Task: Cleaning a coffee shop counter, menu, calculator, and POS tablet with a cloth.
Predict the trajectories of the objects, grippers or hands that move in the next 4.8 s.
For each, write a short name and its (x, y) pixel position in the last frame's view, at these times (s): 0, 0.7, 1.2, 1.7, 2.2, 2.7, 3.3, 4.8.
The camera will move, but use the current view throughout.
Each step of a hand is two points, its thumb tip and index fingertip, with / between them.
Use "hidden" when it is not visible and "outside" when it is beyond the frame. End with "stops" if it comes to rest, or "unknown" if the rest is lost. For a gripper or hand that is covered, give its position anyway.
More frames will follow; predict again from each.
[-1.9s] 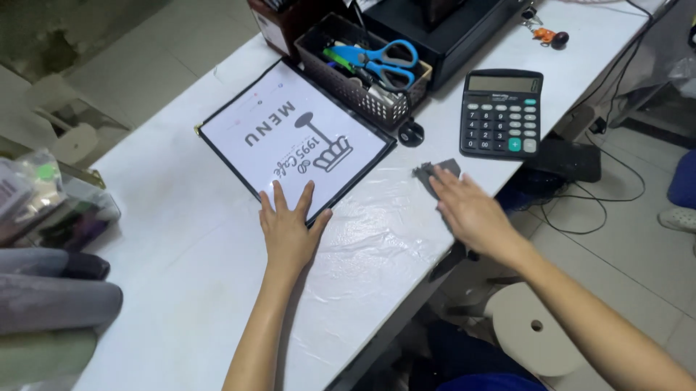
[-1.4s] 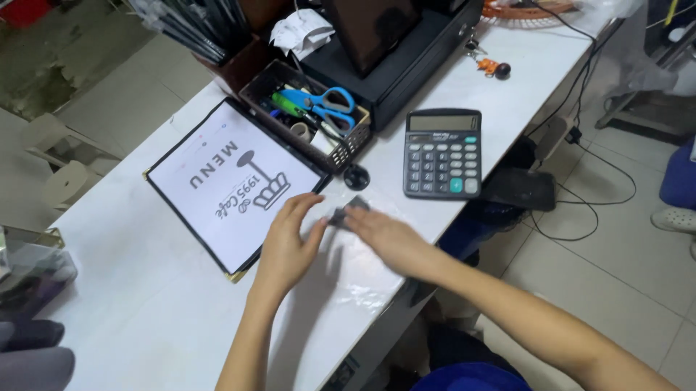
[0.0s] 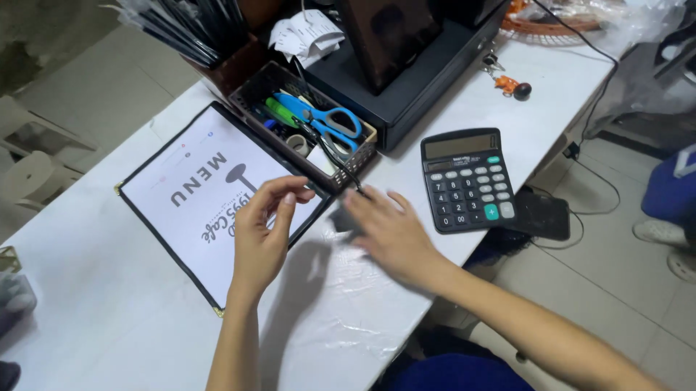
small dark gray cloth: (348, 215) (378, 205) (387, 193) (386, 177) (405, 238) (486, 77) (538, 73) (495, 86)
black calculator: (468, 180) (468, 180) (468, 180) (468, 180) (473, 125) (421, 183) (444, 196) (433, 210)
orange figure keychain: (511, 87) (511, 87) (511, 87) (511, 87) (511, 87) (511, 87) (511, 87) (490, 89)
left hand: (294, 194)/(304, 182) (305, 201)/(319, 191) (305, 206)/(317, 197) (392, 196)/(402, 184) (431, 94)/(425, 82) (365, 151)/(361, 151) (407, 179)/(409, 151) (491, 96)/(504, 73)
right hand: (357, 241)/(355, 204) (373, 206)/(391, 171) (384, 195)/(362, 167) (371, 207)/(372, 178) (413, 233)/(394, 205) (486, 90)/(476, 76) (528, 97)/(521, 74) (502, 93)/(492, 68)

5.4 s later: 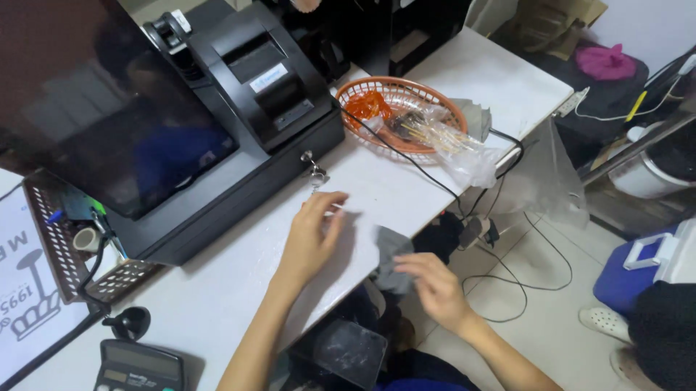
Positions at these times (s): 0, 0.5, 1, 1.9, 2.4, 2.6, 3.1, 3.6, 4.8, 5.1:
small dark gray cloth: (394, 261) (526, 292) (589, 167) (448, 62) (347, 123) (349, 110) (375, 109) (463, 52) (538, 44) (446, 84)
orange plastic basket with packets: (400, 116) (400, 116) (389, 128) (445, 182) (414, 226) (424, 219) (416, 193) (380, 100) (395, 118) (395, 118)
folded gray cloth: (475, 117) (475, 117) (475, 117) (475, 117) (475, 117) (475, 117) (475, 117) (475, 117) (443, 114) (476, 93)
left hand: (337, 213)/(343, 200) (445, 174)/(458, 173) (417, 159)/(410, 150) (437, 234)/(426, 212) (397, 247)/(407, 240) (404, 261)/(414, 251) (408, 250)/(396, 221) (391, 125)/(377, 108) (469, 118)/(466, 97) (501, 102)/(498, 86)
right hand: (416, 278)/(400, 265) (553, 298)/(538, 279) (619, 161)/(605, 150) (461, 71)/(443, 64) (363, 149)/(339, 131) (354, 118)/(342, 99) (381, 125)/(378, 106) (468, 48)/(463, 31) (549, 43)/(524, 42) (462, 89)/(439, 79)

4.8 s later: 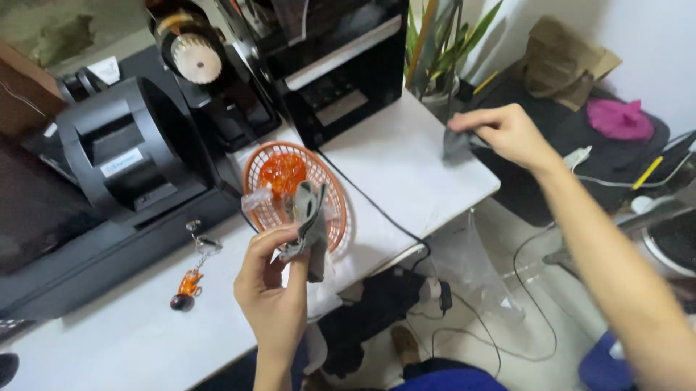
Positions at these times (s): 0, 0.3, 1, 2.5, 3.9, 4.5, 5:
small dark gray cloth: (461, 143) (370, 166) (559, 232) (126, 324) (191, 320) (179, 314) (88, 378)
folded gray cloth: (308, 226) (355, 205) (398, 189) (334, 208) stops
left hand: (309, 247)/(300, 230) (355, 231)/(344, 218) (419, 217)/(433, 194) outside outside outside outside
right hand: (473, 145)/(447, 139) (387, 174)/(364, 161) (559, 231)/(540, 214) (116, 341)/(133, 326) (186, 339)/(176, 309) (181, 334)/(163, 308) (92, 390)/(68, 365)

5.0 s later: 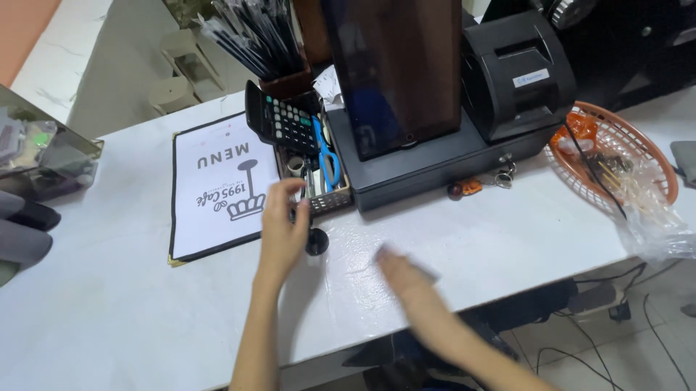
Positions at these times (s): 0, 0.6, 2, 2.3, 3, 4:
small dark gray cloth: (403, 266) (435, 225) (394, 147) (412, 97) outside (403, 126)
black POS tablet: (394, 67) (388, 46) (410, 37) (405, 47) (405, 40) (400, 25)
left hand: (303, 198)/(299, 181) (351, 87)/(345, 72) (352, 76)/(359, 58) (355, 77)/(357, 60) (360, 81)/(359, 63) (349, 78)/(352, 62)
right hand: (404, 278)/(388, 251) (441, 220)/(427, 207) (420, 155)/(397, 154) unknown

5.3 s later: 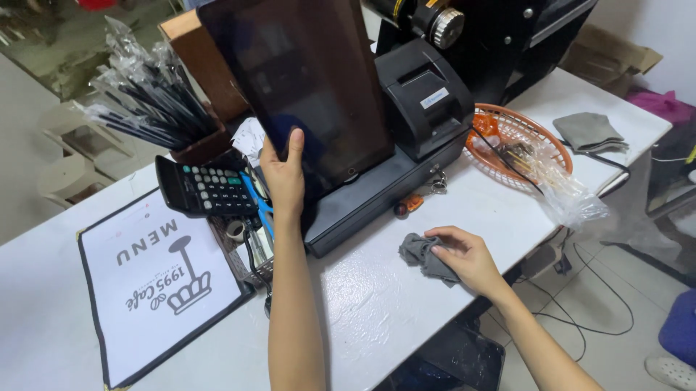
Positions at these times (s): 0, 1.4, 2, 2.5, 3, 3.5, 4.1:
small dark gray cloth: (427, 257) (336, 179) (278, 190) (364, 156) (439, 242) (439, 243) (436, 234)
black POS tablet: (299, 92) outside (0, 203) (145, 155) (272, 98) (288, 99) (288, 96)
left hand: (301, 133)/(293, 121) (82, 292)/(40, 267) (130, 286)/(104, 271) (216, 239)/(193, 221) (300, 175)/(289, 169) (311, 164)/(303, 157) (305, 176)/(266, 147)
right hand: (434, 251)/(427, 235) (357, 197)/(331, 188) (309, 184)/(285, 181) (382, 177)/(363, 167) (446, 235)/(435, 221) (449, 233)/(439, 230) (442, 236)/(453, 229)

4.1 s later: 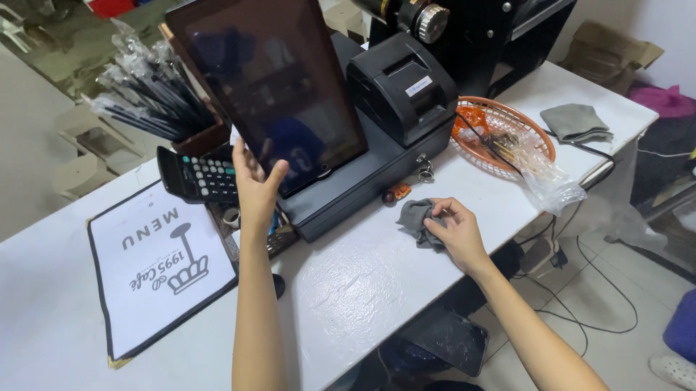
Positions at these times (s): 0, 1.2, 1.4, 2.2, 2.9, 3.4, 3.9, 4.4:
small dark gray cloth: (420, 222) (319, 317) (297, 334) outside hidden hidden hidden hidden
black POS tablet: (272, 87) (285, 123) (285, 123) (285, 123) hidden hidden hidden hidden
left hand: (290, 164)/(255, 137) (295, 347)/(301, 323) (234, 386)/(238, 362) outside unknown
right hand: (426, 223)/(435, 217) (321, 308)/(322, 290) (293, 330)/(295, 309) outside unknown

